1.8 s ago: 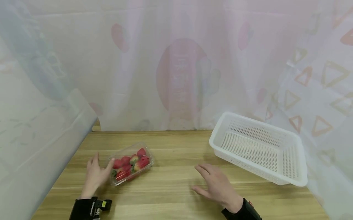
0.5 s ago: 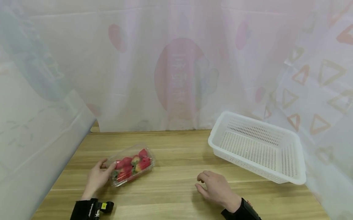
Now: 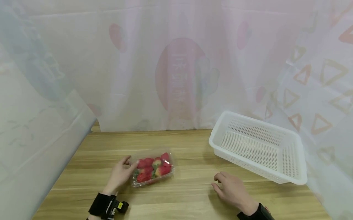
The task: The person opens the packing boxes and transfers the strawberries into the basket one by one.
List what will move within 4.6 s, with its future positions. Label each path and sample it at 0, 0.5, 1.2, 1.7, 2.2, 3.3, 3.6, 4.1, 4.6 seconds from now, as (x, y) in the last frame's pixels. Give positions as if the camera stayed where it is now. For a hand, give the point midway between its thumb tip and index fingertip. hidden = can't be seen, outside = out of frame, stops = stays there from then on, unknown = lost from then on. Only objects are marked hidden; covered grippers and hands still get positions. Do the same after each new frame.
clear plastic strawberry box: (153, 169) (179, 176) (185, 177) stops
red strawberry with pale top: (162, 170) (188, 182) (193, 184) stops
red strawberry with green leaves: (143, 172) (171, 177) (176, 178) (176, 178) (176, 178) hidden hidden hidden hidden
left hand: (131, 158) (158, 161) (163, 161) (162, 160) (154, 167) (159, 176) stops
right hand: (209, 182) (229, 179) (233, 177) (227, 173) (190, 173) (158, 189) (158, 188) stops

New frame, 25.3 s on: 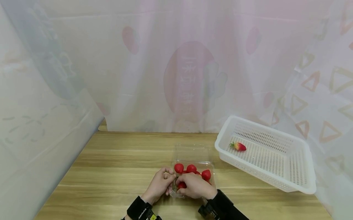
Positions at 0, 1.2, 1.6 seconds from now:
right hand: (172, 188) (180, 182) (188, 173)

